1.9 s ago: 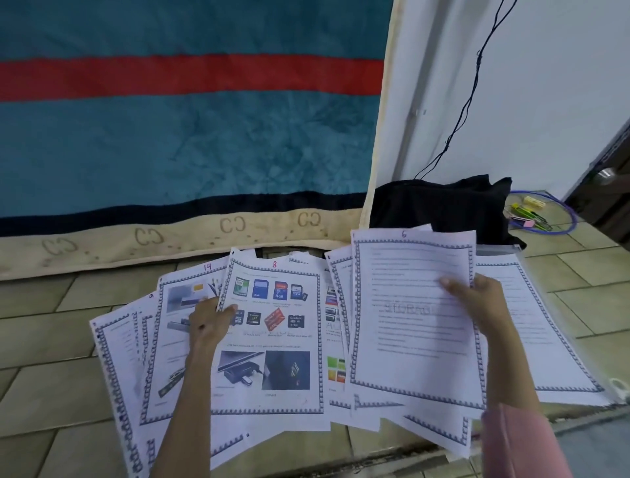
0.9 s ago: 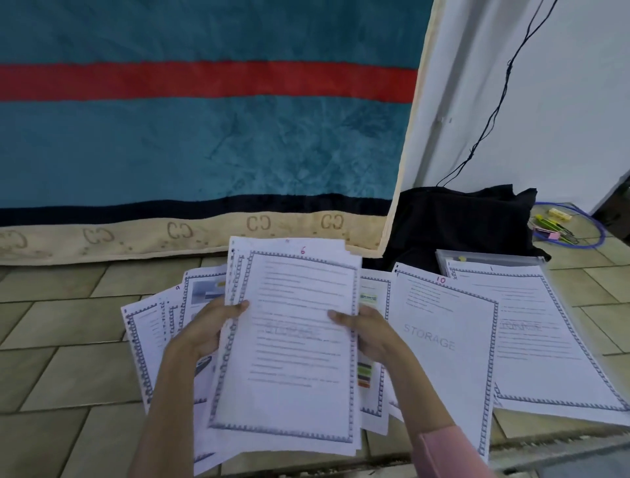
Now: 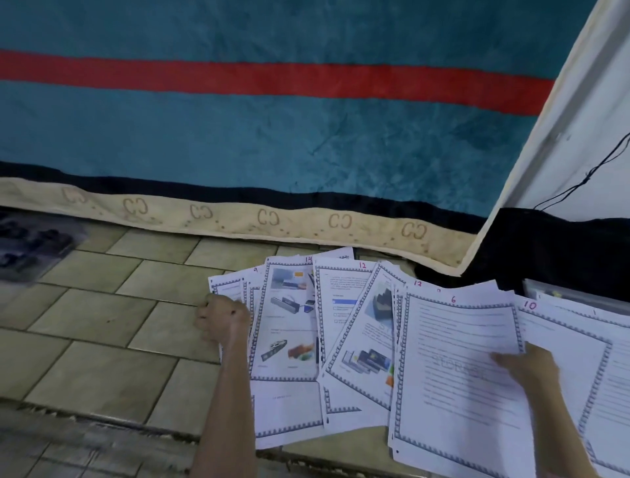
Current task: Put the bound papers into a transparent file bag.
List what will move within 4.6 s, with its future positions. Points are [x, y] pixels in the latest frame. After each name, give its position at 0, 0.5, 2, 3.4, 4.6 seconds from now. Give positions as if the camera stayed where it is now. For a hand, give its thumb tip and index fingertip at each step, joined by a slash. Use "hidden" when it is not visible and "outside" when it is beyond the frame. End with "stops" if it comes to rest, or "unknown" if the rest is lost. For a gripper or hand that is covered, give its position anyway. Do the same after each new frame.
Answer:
printed paper set numbered 6: [460, 379] [454, 380] [369, 332] [577, 350] [502, 261]
printed sheet numbered 9: [231, 306] [180, 276] hidden hidden hidden
left hand: [236, 301]/[215, 308] [177, 189]/[173, 184] [345, 286]/[347, 274] [396, 315]/[400, 289] [439, 235]/[442, 233]
right hand: [491, 358]/[506, 359] [483, 354]/[498, 351] [406, 321]/[413, 308] outside/[627, 288] [558, 269]/[571, 249]

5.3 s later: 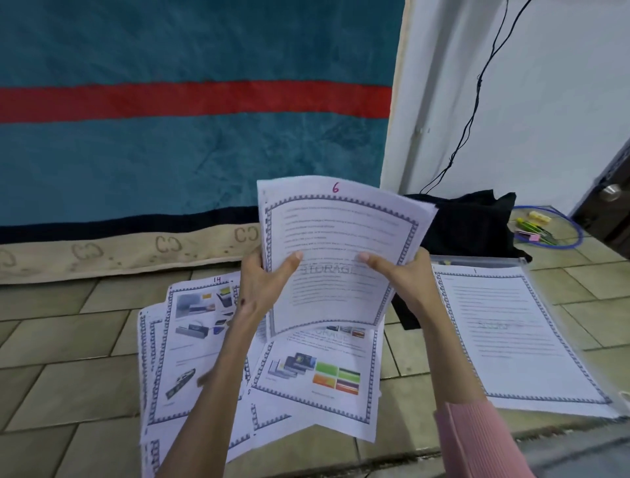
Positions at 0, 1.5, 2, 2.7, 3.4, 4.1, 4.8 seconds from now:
printed paper set numbered 6: [337, 261] [336, 308] [346, 307] [359, 311] [360, 310] [364, 317] [366, 314]
small purple stapler: hidden [429, 319] [441, 249] [354, 179] [344, 190] [333, 196] [328, 193]
left hand: [298, 254]/[295, 246] [314, 277]/[313, 268] [325, 276]/[324, 269] [338, 276]/[337, 266] [338, 274]/[338, 265] [345, 281]/[341, 275] [342, 281]/[337, 277]
right hand: [363, 256]/[372, 242] [420, 322]/[439, 324] [427, 223]/[435, 224] [367, 134]/[347, 151] [360, 139]/[355, 170] [351, 138]/[345, 173] [330, 144]/[338, 183]

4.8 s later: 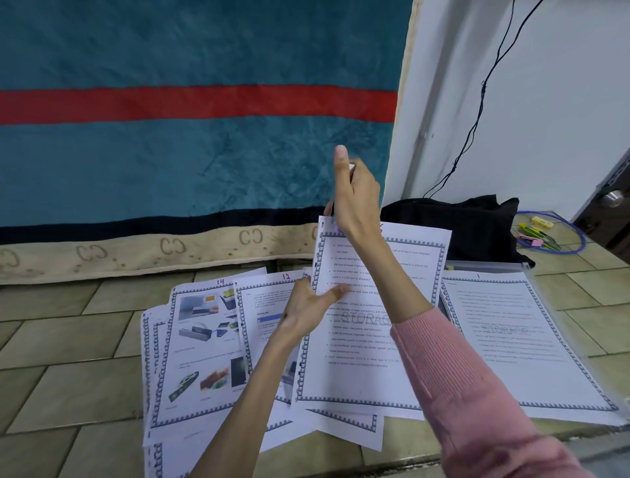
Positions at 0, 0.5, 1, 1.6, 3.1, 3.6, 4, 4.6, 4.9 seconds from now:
printed paper set numbered 6: [370, 318] [374, 321] [355, 331] [298, 298] [503, 337] stops
printed paper set numbered 11: hidden hidden hidden hidden hidden hidden [214, 433] [200, 389] [190, 376]
small purple stapler: [337, 197] [337, 201] [365, 210] hidden [395, 332] stops
printed sheet numbered 14: [201, 353] [201, 353] [201, 353] [201, 353] [201, 353] [201, 353] [207, 338] [223, 340] [216, 345]
left hand: [348, 285]/[342, 280] [356, 283]/[335, 297] [329, 299]/[327, 293] [283, 267]/[283, 262] [300, 294]/[291, 273] [206, 345]/[177, 342] [165, 329]/[165, 328] [172, 348]/[155, 343] [169, 333]/[166, 338]
right hand: [338, 149]/[345, 187] [333, 153]/[343, 191] [395, 163]/[371, 183] [364, 281]/[357, 285] [344, 294]/[345, 276] [276, 336]/[280, 321] [219, 349]/[218, 325] [234, 323]/[248, 273] [220, 304]/[238, 282]

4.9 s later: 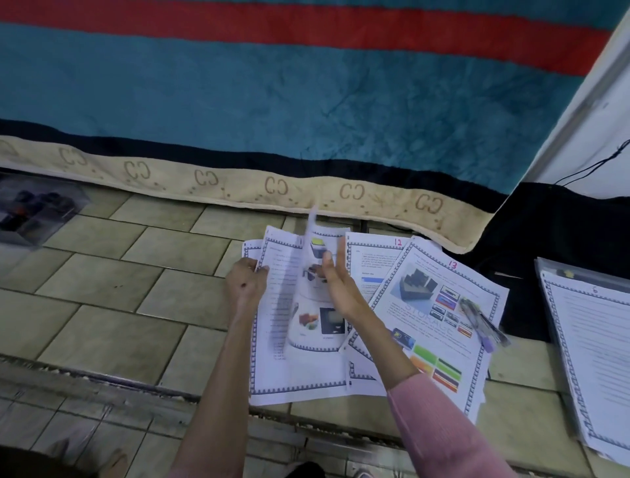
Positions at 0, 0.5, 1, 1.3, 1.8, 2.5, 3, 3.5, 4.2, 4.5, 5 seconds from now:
printed paper set numbered 11: [281, 310] [265, 233] [386, 213] [398, 278] [398, 298] [394, 308] [324, 272] [409, 273] [423, 329] [368, 281] [406, 303]
printed sheet numbered 12: [369, 286] [369, 286] [369, 286] [369, 286] [384, 385] [375, 225] [348, 164] [384, 180] [448, 238] [379, 186] [418, 213]
printed sheet numbered 14: [318, 291] [309, 291] [289, 296] stops
left hand: [264, 267]/[260, 271] [234, 167]/[234, 160] [328, 113]/[333, 108] [343, 224]/[345, 237] [357, 246]/[357, 245] [317, 159]/[323, 157] [274, 167]/[279, 168] [321, 223]/[327, 228] [401, 269]/[397, 252] [326, 236]/[326, 226] [358, 274]/[356, 264]
right hand: [322, 252]/[335, 235] [315, 279]/[309, 274] [391, 225]/[356, 230] [436, 280]/[430, 277] [435, 302]/[430, 295] [428, 291]/[422, 279] [358, 261]/[359, 251] [447, 268]/[443, 272] [472, 316]/[468, 310] [443, 271]/[419, 283] [440, 304]/[441, 299]

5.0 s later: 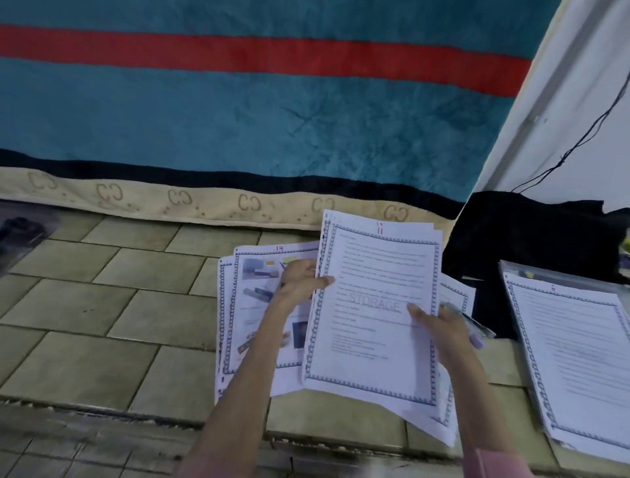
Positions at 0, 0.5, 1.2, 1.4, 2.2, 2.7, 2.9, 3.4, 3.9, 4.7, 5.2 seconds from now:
printed paper set numbered 11: [375, 309] [408, 348] [391, 293] [358, 306] [310, 343] [313, 349] [329, 350] [329, 342] [309, 309] [412, 253] [406, 255]
printed sheet numbered 12: [379, 223] [414, 266] hidden hidden hidden hidden hidden hidden hidden hidden hidden
printed sheet numbered 14: [266, 313] [266, 313] [266, 313] [266, 313] [264, 254] [274, 240] [281, 232] hidden hidden hidden hidden
printed sheet numbered 15: [224, 330] [224, 330] [224, 330] [224, 330] [224, 330] [224, 330] [224, 330] [245, 323] hidden hidden hidden
left hand: [330, 284]/[328, 275] [381, 288]/[356, 276] [381, 241]/[378, 226] [340, 251]/[329, 237] [246, 293]/[250, 299] [252, 309]/[267, 299] [271, 297]/[287, 293] [246, 290]/[222, 299] [275, 264]/[265, 255] [378, 254]/[371, 245] [384, 273]/[367, 268]
right hand: [409, 309]/[411, 305] [442, 355]/[449, 344] [457, 287]/[429, 306] [444, 273]/[409, 274] [339, 305]/[345, 296] [334, 309]/[340, 289] [349, 305]/[352, 291] [361, 290]/[359, 287] [337, 277]/[342, 266] [442, 268]/[449, 248] [421, 290]/[431, 272]

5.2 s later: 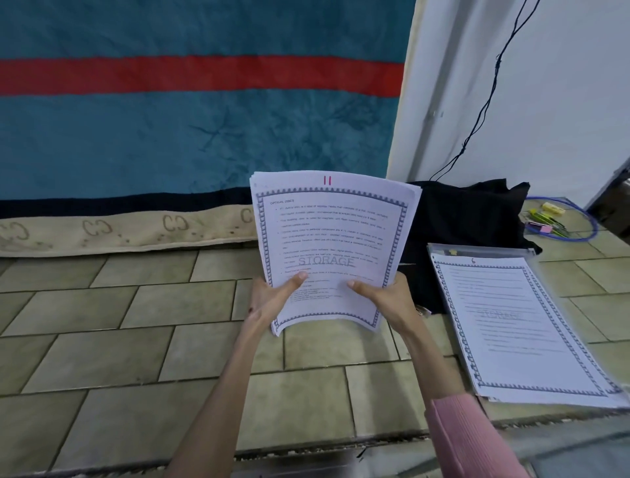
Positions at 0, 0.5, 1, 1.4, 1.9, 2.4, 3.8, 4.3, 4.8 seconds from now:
printed paper set numbered 11: [331, 251] [349, 297] [341, 311] [328, 328] [343, 333] [369, 346] [303, 332] [313, 338] [332, 308]
small purple stapler: [421, 310] [411, 307] [401, 303] [393, 300] [422, 260] [363, 212] hidden [379, 310] [379, 310]
left hand: [312, 271]/[299, 270] [321, 271]/[325, 268] [313, 279]/[317, 277] [305, 292]/[306, 293] [320, 294]/[323, 292] [348, 301]/[353, 303] [279, 297]/[280, 301] [292, 302]/[285, 302] [322, 266]/[317, 265]
right hand: [347, 282]/[354, 263] [370, 312]/[371, 295] [375, 291]/[371, 303] [399, 299]/[401, 291] [447, 239]/[422, 247] [377, 175]/[367, 195] [383, 248]/[385, 253] [387, 279]/[386, 281] [400, 280]/[391, 302]

